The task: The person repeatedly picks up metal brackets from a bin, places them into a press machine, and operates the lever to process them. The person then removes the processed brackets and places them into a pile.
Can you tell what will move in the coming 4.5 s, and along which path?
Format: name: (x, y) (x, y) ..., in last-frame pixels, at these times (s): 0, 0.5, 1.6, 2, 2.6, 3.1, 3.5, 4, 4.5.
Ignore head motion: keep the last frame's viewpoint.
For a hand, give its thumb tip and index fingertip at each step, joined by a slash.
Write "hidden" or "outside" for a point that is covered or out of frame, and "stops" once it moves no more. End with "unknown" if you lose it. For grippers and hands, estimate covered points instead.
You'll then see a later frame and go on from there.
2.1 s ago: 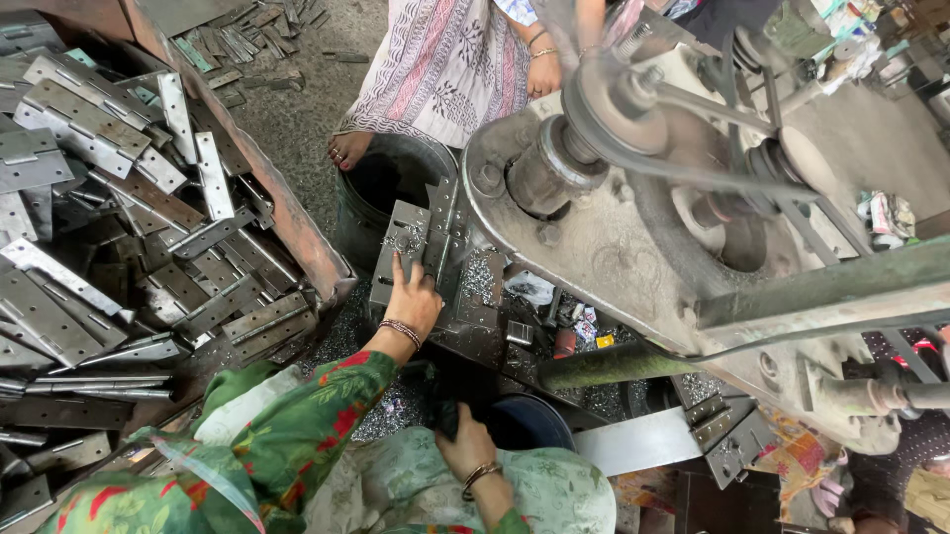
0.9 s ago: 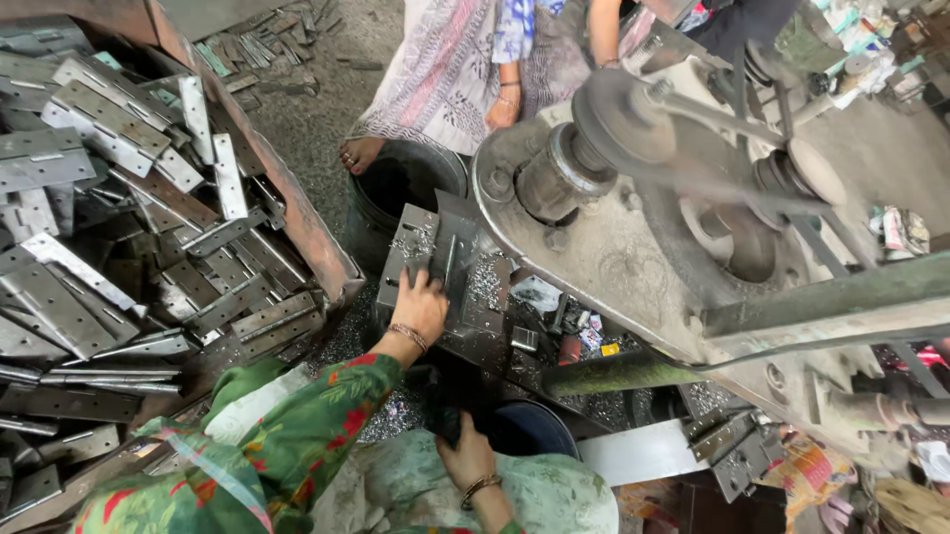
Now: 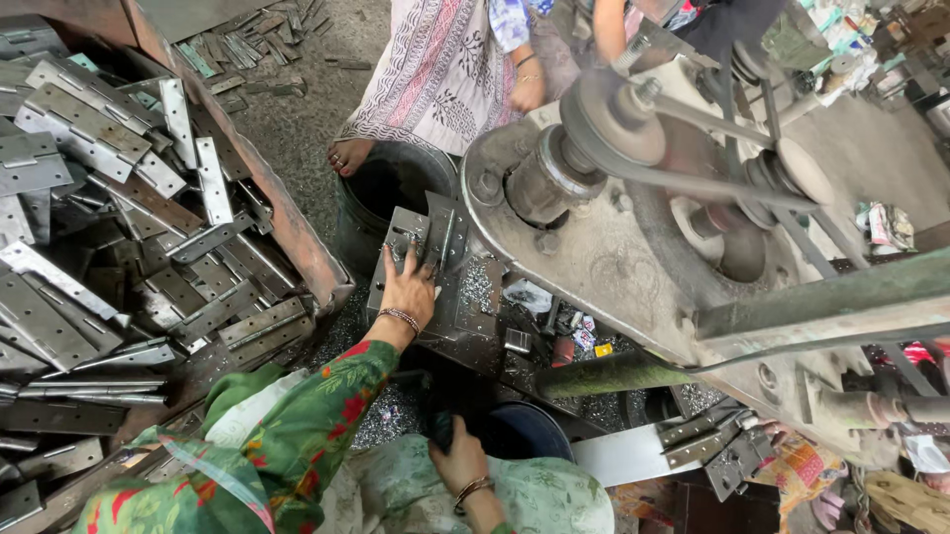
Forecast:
steel hinge: (444, 246) (447, 244) (455, 334) (451, 312) (439, 288) (439, 275) (440, 268) (452, 258) (444, 243)
cloth-wrapped machine lever: (441, 427) (439, 431) (464, 448) (464, 448) (434, 431) (444, 422) (434, 429) (435, 440) (441, 428)
left hand: (433, 288)/(429, 268) (434, 288)/(431, 266) (418, 311)/(422, 294) (420, 296)/(418, 268) (427, 336)/(423, 325) (428, 318)/(424, 308) (429, 311)/(425, 296) (438, 305)/(433, 297) (437, 296)/(430, 272)
right hand: (430, 442)/(452, 417) (427, 447)/(450, 419) (462, 374)/(476, 359) (467, 357)/(474, 335) (424, 445)/(449, 412) (438, 444)/(460, 411) (428, 442)/(453, 407) (425, 448)/(451, 413) (435, 447)/(457, 412)

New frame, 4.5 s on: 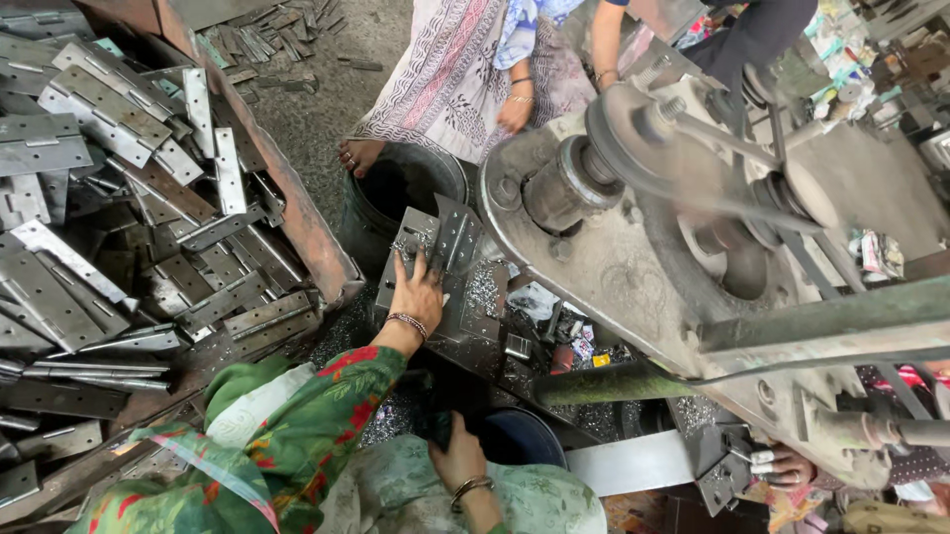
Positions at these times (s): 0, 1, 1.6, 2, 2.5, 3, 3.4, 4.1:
steel hinge: (273, 322) (273, 322) (276, 298) (262, 267) (440, 305) (445, 309) (449, 285) (451, 272)
cloth-wrapped machine lever: (439, 426) (447, 392) (447, 392) (443, 401) (445, 411) (442, 413) (442, 421) (437, 422)
left hand: (444, 295)/(438, 271) (249, 304)/(251, 293) (273, 318)/(274, 284) (248, 275)/(234, 244) (417, 303)/(415, 270) (438, 359)/(438, 313) (436, 334)/(426, 315) (438, 309)/(428, 299)
right hand: (432, 445)/(456, 411) (447, 413)/(465, 385) (446, 417)/(469, 386) (439, 424)/(458, 394) (435, 431)/(459, 401) (430, 432)/(456, 402) (434, 441)/(458, 409) (430, 441)/(453, 409)

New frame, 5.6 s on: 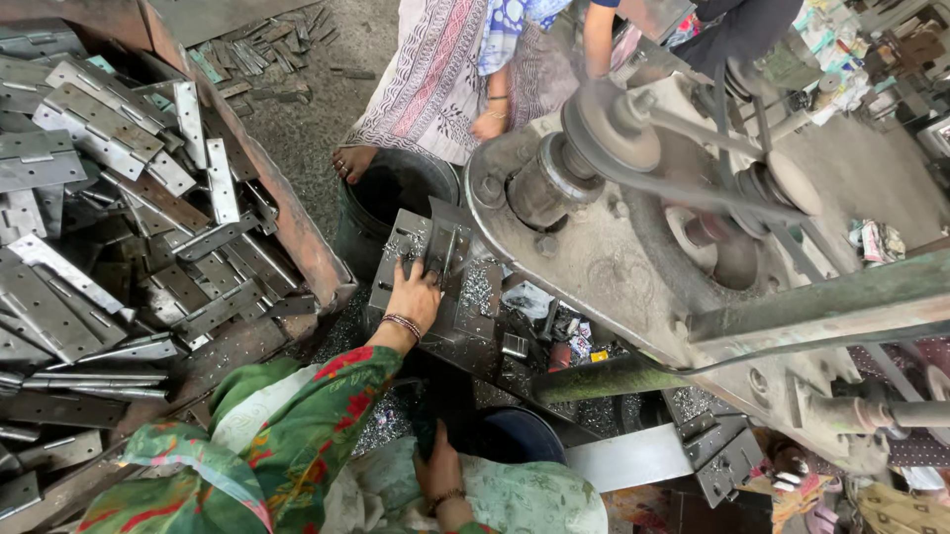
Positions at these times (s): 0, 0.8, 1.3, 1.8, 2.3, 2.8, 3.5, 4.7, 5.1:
steel hinge: (444, 255) (443, 252) (448, 247) (440, 251) (431, 302) (437, 314) (437, 315) (440, 277) (440, 273)
cloth-wrapped machine lever: (426, 436) (429, 434) (431, 433) (430, 427) (437, 416) (444, 416) (454, 449) (426, 435) (434, 427)
left hand: (435, 295)/(433, 286) (426, 293)/(425, 277) (427, 287)/(427, 272) (429, 293)/(423, 274) (413, 349)/(413, 328) (421, 331)/(425, 318) (419, 311)/(414, 281) (430, 310)/(422, 299) (430, 308)/(423, 304)
right hand: (417, 446)/(444, 415) (418, 446)/(442, 414) (425, 449)/(447, 416) (425, 446)/(446, 414) (432, 436)/(454, 402) (435, 427)/(460, 401) (445, 358)/(453, 331) (417, 447)/(442, 414) (426, 447)/(450, 412)

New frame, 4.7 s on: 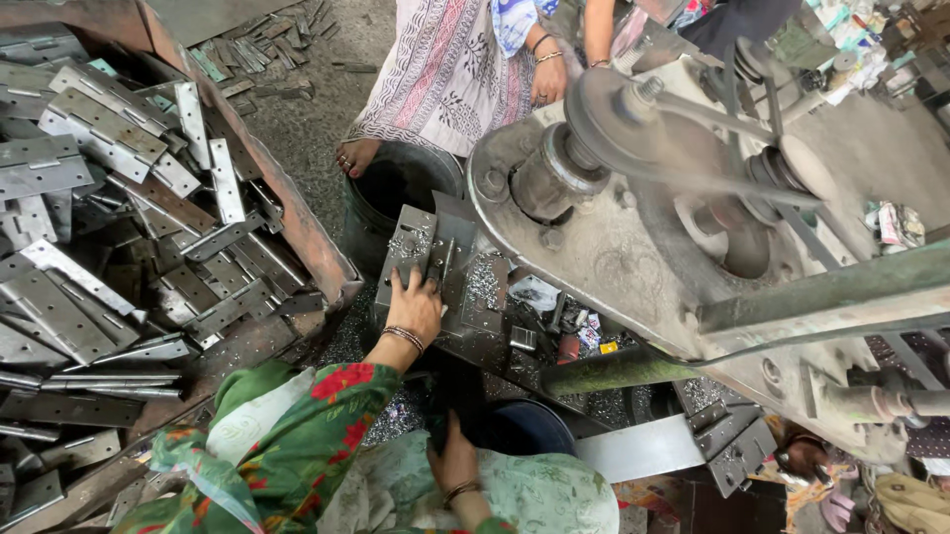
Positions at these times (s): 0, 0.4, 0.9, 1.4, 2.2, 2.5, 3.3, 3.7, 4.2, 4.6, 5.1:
steel hinge: (447, 270) (447, 267) (444, 254) (453, 242) (453, 234) (449, 235) (449, 235) (449, 235) (449, 235) hidden hidden
steel hinge: (229, 307) (229, 307) (229, 307) (229, 307) (229, 307) (229, 307) (244, 300) (224, 293) (414, 287) (448, 289) (454, 277)
cloth-wrapped machine lever: (438, 429) (445, 420) (431, 428) (443, 427) (439, 424) (456, 409) (460, 395) (455, 400) (448, 403) (446, 404) (443, 410)
left hand: (438, 304)/(430, 293) (438, 302)/(431, 298) (440, 304)/(432, 289) (437, 287)/(435, 268) (444, 280)/(435, 260) (390, 255)/(378, 235) (270, 318)/(255, 292) (248, 305)/(221, 284) (383, 282)/(381, 245) (426, 317)/(422, 290) (421, 318)/(428, 296)
right hand: (429, 440)/(452, 407) (438, 440)/(461, 405) (423, 444)/(448, 411) (434, 439)/(458, 406) (430, 436)/(455, 403) (450, 422)/(472, 391) (458, 418)/(479, 388) (454, 423)/(473, 393) (440, 427)/(461, 397) (438, 426)/(459, 397) (434, 434)/(455, 402)

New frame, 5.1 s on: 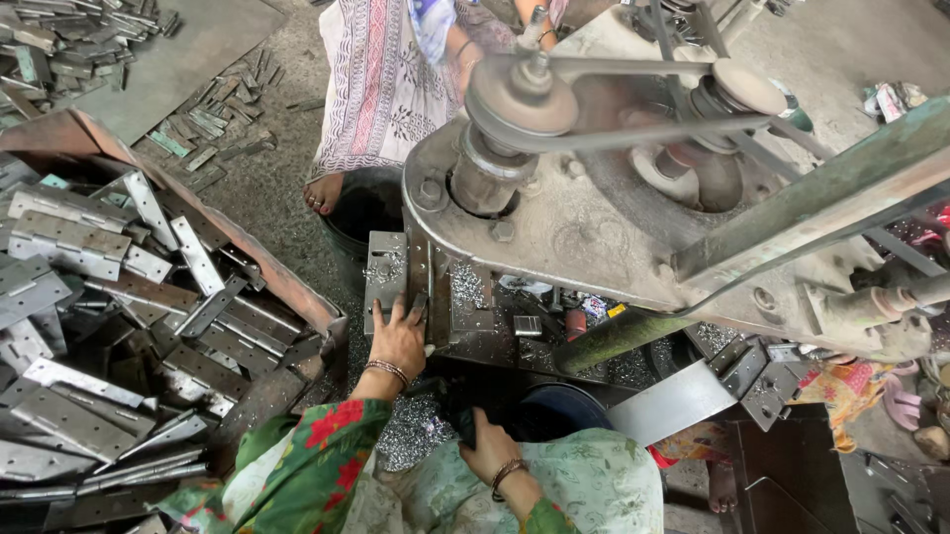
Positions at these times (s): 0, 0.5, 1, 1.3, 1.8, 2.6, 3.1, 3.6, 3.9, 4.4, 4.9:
steel hinge: (427, 294) (421, 294) (419, 282) (417, 288) (418, 285) (423, 274) (426, 273) (432, 294) (435, 318) (432, 323) (458, 320)
cloth-wrapped machine lever: (465, 423) (457, 428) (454, 424) (459, 415) (454, 435) (466, 435) (461, 443) (473, 420) (473, 417) (474, 420) (482, 445)
left hand: (417, 341)/(419, 316) (424, 337)/(408, 328) (415, 317)/(408, 312) (425, 330)/(420, 327) (427, 324)/(418, 324) (434, 321)/(422, 297) (430, 307)/(416, 295) (427, 337)/(423, 328) (428, 359)/(427, 342) (425, 340)/(431, 317) (415, 316)/(404, 300)
right hand: (462, 448)/(477, 411) (456, 449)/(471, 407) (449, 444)/(465, 410) (458, 440)/(473, 403) (454, 451)/(470, 415) (462, 452)/(479, 415) (452, 456)/(469, 420) (470, 440)/(485, 409) (471, 437)/(486, 407) (470, 430)/(488, 399) (486, 338)/(494, 317)

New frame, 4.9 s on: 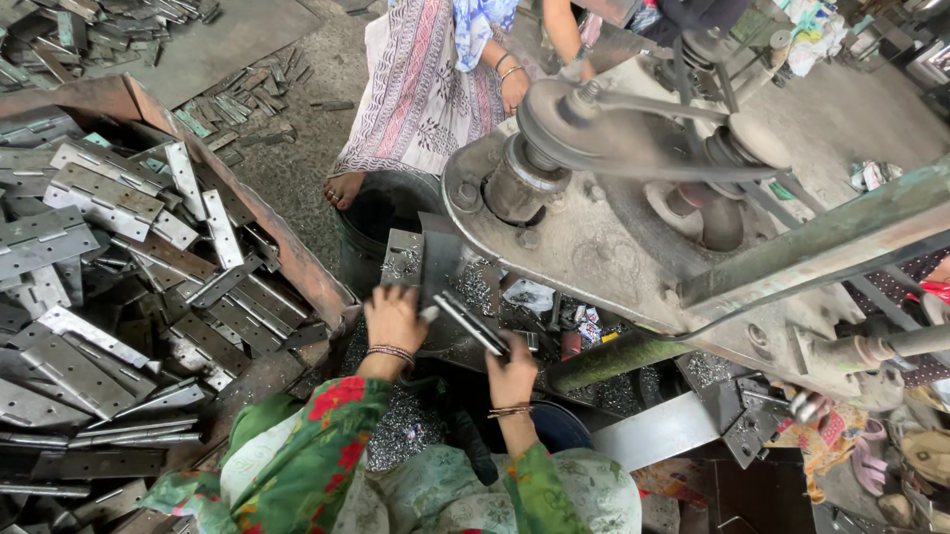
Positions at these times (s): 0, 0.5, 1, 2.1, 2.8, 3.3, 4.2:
steel hinge: (471, 323) (435, 324) (438, 308) (443, 279) (446, 266) (452, 252) (444, 249)
steel hinge: (80, 372) (80, 372) (80, 372) (80, 372) (80, 372) (80, 372) (43, 390)
cloth-wrapped machine lever: (473, 448) (473, 448) (454, 451) (469, 436) (472, 440) (471, 450) (483, 417)
left hand: (422, 315)/(413, 298) (429, 369)/(424, 321) (427, 339)/(426, 324) (435, 313)/(429, 308) (436, 314)/(429, 301) (452, 307)/(440, 287) (145, 389)/(84, 387)
right hand: (488, 347)/(500, 327) (443, 379)/(451, 335) (453, 475)/(474, 440) (469, 464)/(489, 429) (472, 466)/(490, 437) (466, 464)/(491, 432) (488, 434)/(509, 405)

